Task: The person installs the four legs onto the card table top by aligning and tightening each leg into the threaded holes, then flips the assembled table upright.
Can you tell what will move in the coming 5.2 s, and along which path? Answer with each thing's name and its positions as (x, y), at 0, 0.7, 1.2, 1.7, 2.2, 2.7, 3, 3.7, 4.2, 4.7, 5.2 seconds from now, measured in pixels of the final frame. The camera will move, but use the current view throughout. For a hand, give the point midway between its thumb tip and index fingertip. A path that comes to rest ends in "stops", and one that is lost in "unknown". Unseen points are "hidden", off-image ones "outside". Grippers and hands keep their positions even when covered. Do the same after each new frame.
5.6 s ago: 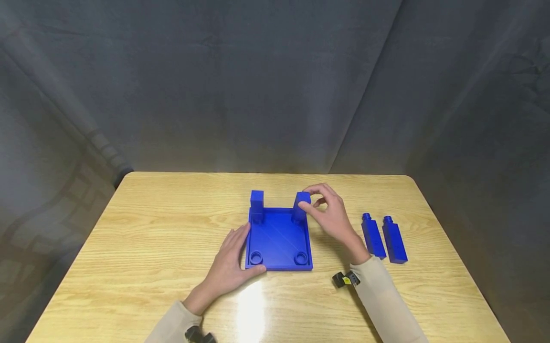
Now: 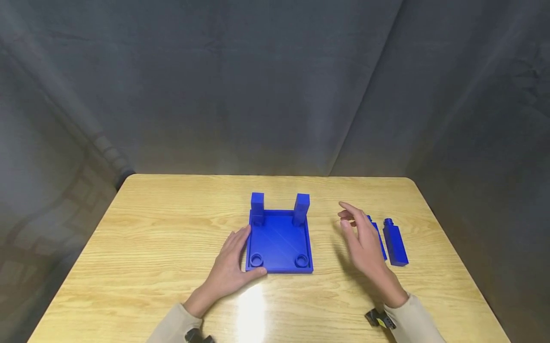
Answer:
blue table leg: (378, 237) (378, 237) (378, 237) (378, 237) (374, 239) (373, 240) (375, 240) (378, 241) (379, 244) (372, 248) (341, 254)
right hand: (346, 213) (391, 236) (388, 245) (380, 250) (379, 252) (380, 252) (385, 249) (398, 244) (401, 244) (392, 245) (356, 248)

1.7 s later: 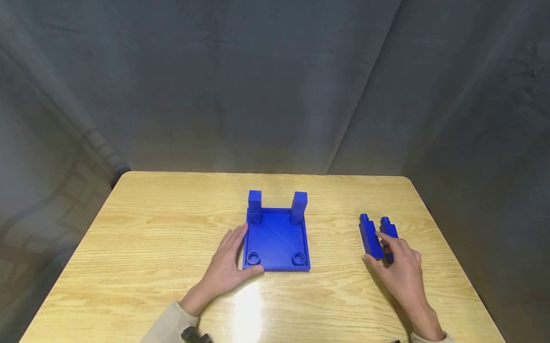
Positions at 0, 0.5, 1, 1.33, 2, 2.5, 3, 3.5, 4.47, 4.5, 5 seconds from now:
blue table leg: (370, 237) (371, 237) (370, 238) (372, 238) (375, 239) (376, 242) (369, 246) (339, 252) (267, 246) (266, 246) (259, 247)
right hand: (377, 248) (375, 250) (377, 250) (381, 248) (395, 243) (397, 242) (389, 243) (353, 246) (269, 239) (268, 239) (259, 243)

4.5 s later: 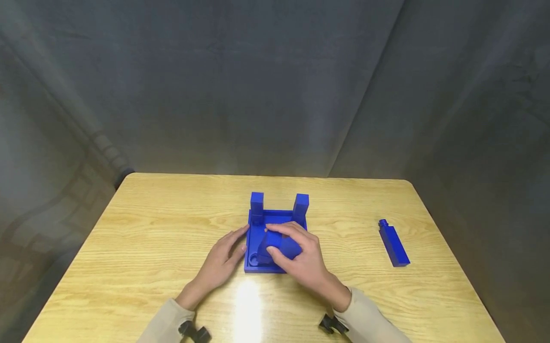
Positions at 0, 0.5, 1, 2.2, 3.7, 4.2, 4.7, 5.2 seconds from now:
blue table leg: (268, 247) (261, 247) (257, 249) stops
right hand: (269, 240) (261, 244) (258, 249) (262, 249) (262, 248) (257, 243) (258, 242) (259, 247)

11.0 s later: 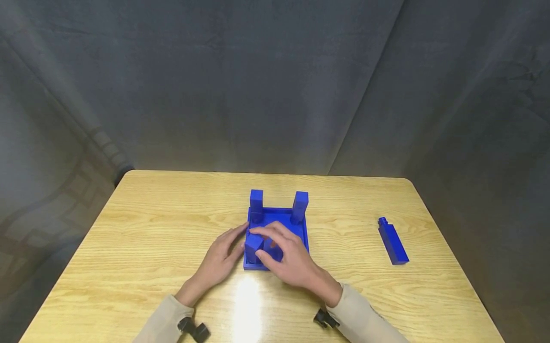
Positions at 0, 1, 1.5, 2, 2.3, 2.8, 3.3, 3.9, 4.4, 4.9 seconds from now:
right hand: (255, 245) (257, 247) (271, 238) (319, 252) (356, 251) (392, 242) (404, 248) (408, 251) (412, 248) (417, 240)

